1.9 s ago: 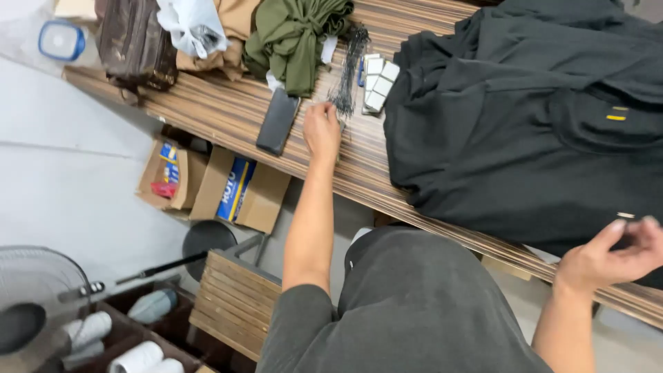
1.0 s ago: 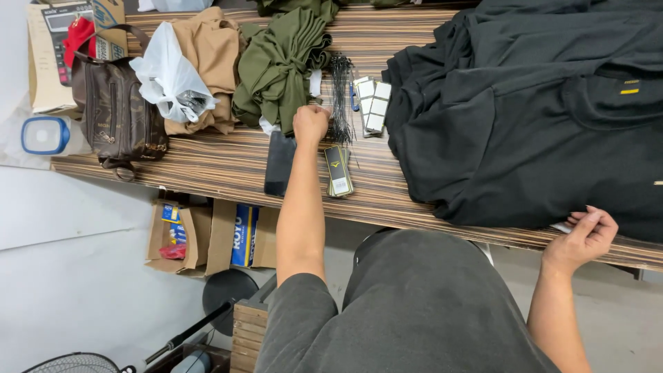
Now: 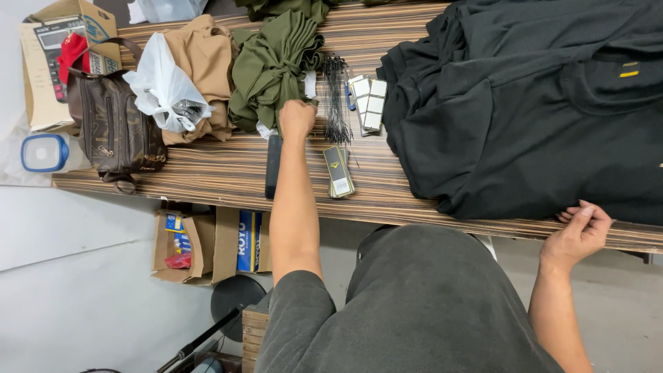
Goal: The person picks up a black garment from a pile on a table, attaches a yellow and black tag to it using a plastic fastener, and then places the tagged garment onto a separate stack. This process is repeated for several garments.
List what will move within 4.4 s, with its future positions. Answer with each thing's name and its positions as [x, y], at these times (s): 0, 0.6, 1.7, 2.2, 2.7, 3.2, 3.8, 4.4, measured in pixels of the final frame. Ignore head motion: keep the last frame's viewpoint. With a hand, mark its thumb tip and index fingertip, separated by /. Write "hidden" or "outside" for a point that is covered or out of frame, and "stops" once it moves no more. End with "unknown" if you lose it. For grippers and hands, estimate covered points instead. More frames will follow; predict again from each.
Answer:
yellow and black hang tag: [338, 171] [338, 171] [331, 169] [321, 146] [351, 107] [339, 102] [464, 200] [556, 189]
white-paneled tag card: [374, 105] [374, 105] [374, 105] [374, 105] [374, 105] [350, 100] [559, 254] [628, 229]
left hand: [310, 112]/[308, 119] [292, 98]/[292, 102] [333, 160]/[317, 171] [315, 133]/[318, 144] [379, 107]/[346, 116] [351, 121]/[335, 118] [497, 225]/[479, 208] [585, 203]/[573, 197]
right hand: [593, 207]/[586, 206] [593, 208]/[585, 208] [553, 198]/[543, 195] [521, 205]/[510, 201] [473, 215]/[467, 213] [505, 221]/[498, 219] [539, 235]/[537, 209] [608, 226]/[597, 221]

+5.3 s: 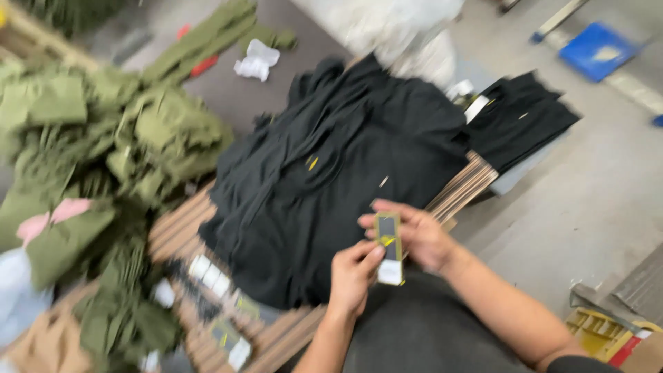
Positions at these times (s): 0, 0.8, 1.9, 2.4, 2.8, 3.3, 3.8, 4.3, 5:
yellow and black hang tag: [388, 248] [392, 238] [393, 244] [408, 221] [411, 212] [408, 216] [395, 213] [369, 203] [354, 191]
thin black plastic fastener: hidden hidden [363, 225] [389, 208] [398, 199] [398, 187] [373, 188] [351, 188] [340, 184]
left hand: [383, 249]/[387, 249] [389, 249]/[391, 248] [358, 235]/[355, 226] [390, 216]/[388, 210] [397, 208]/[396, 202] [396, 199]/[396, 192] [381, 197]/[381, 189] [349, 201]/[343, 193] [319, 182]/[313, 180]
right hand: [391, 229]/[375, 205] [404, 223]/[382, 199] [388, 232]/[377, 227] [402, 208]/[392, 215] [406, 201]/[396, 208] [402, 206]/[390, 211] [371, 184]/[379, 191] [352, 175]/[355, 185] [343, 166]/[345, 164]

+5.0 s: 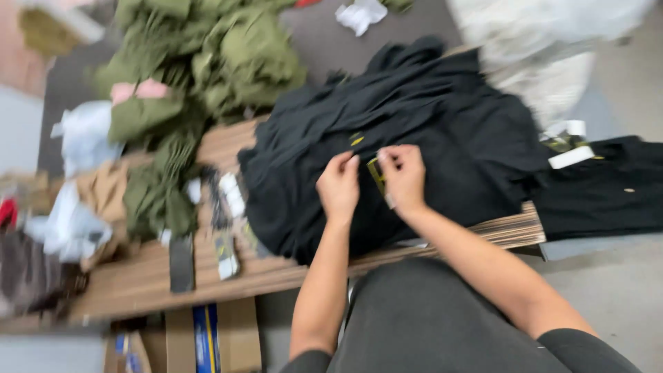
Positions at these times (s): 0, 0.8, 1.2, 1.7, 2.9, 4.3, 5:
thin black plastic fastener: [369, 169] [360, 159] [367, 163] [357, 161] [352, 157] [350, 142] [357, 141]
left hand: [353, 158]/[349, 153] [346, 159]/[346, 161] [361, 168]/[358, 169] [348, 163]/[341, 159] [344, 156]/[344, 159] [348, 148]/[347, 146] [364, 134]/[363, 133]
right hand: [382, 153]/[386, 152] [374, 154]/[375, 154] [375, 154]/[376, 156] [373, 137]/[367, 135] [356, 131]/[360, 137] [352, 142]/[359, 141] [358, 142]/[361, 144]

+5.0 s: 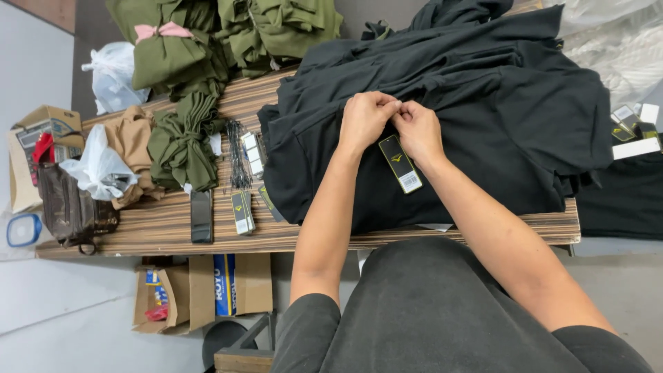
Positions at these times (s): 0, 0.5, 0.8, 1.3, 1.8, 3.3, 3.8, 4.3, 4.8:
black T-shirt: [425, 153] [424, 153] [424, 152] [424, 152] [424, 152] [412, 169] [423, 175] outside outside
yellow and black hang tag: [400, 164] [400, 163] [399, 163] [399, 164] [399, 167] [401, 164] [422, 183] hidden hidden
thin black plastic fastener: [391, 112] [397, 112] [399, 114] [402, 114] [402, 122] hidden hidden hidden hidden
left hand: [400, 104]/[399, 103] [396, 107]/[395, 106] [398, 113]/[396, 111] [401, 113]/[402, 115] [399, 123]/[398, 128] [319, 228]/[317, 229] unknown
right hand: [392, 112]/[394, 115] [403, 122]/[393, 110] [399, 124]/[402, 105] [399, 123]/[403, 112] [403, 129]/[404, 118] [563, 204]/[568, 207] [629, 197]/[628, 204] outside outside

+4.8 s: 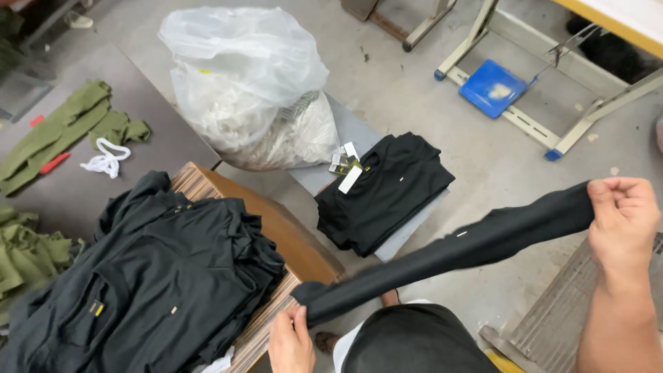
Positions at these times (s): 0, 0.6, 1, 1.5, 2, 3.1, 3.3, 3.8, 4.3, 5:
black T-shirt: [445, 254] [407, 185] [356, 137] [390, 196] [390, 196] [390, 196] [390, 196] [390, 196] [390, 196] hidden
black T-shirt: [140, 306] [140, 306] [140, 306] [140, 306] [140, 306] [156, 333] [166, 321] stops
left hand: [302, 310]/[299, 317] [292, 231]/[283, 238] [280, 207]/[273, 203] [382, 303]/[372, 294] [316, 313]/[319, 302] outside outside outside outside outside
right hand: [595, 180]/[607, 184] [494, 81]/[500, 76] unknown

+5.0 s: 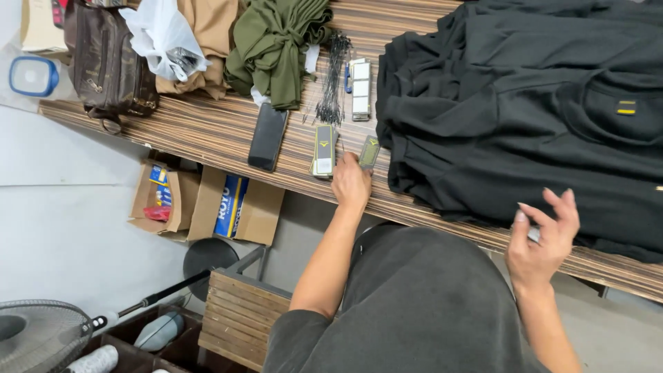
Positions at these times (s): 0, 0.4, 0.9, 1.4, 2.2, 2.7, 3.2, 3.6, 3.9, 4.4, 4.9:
yellow and black hang tag: [369, 154] [338, 131] [345, 87] [330, 81] [429, 170] [452, 173] [462, 195] [454, 205] [461, 201] stops
white-paneled tag card: [360, 89] [360, 89] [360, 89] [343, 81] [487, 161] [460, 167] hidden hidden hidden hidden hidden
left hand: [367, 171]/[355, 164] [344, 133]/[332, 129] [362, 98]/[343, 95] [341, 90]/[333, 87] [421, 166]/[426, 159] [447, 168]/[446, 159] [451, 189]/[455, 178] [447, 201]/[452, 187] [440, 215]/[448, 201] [435, 243]/[450, 221] [438, 224]/[447, 220]
right hand: [529, 214]/[526, 208] [478, 208]/[475, 207] [506, 226]/[502, 223] [495, 221]/[491, 217] [499, 177]/[510, 182] [450, 192]/[459, 195] [469, 202]/[492, 151] [466, 216]/[482, 168] [482, 208]/[493, 161] [481, 208]/[483, 160] [475, 214]/[486, 160]

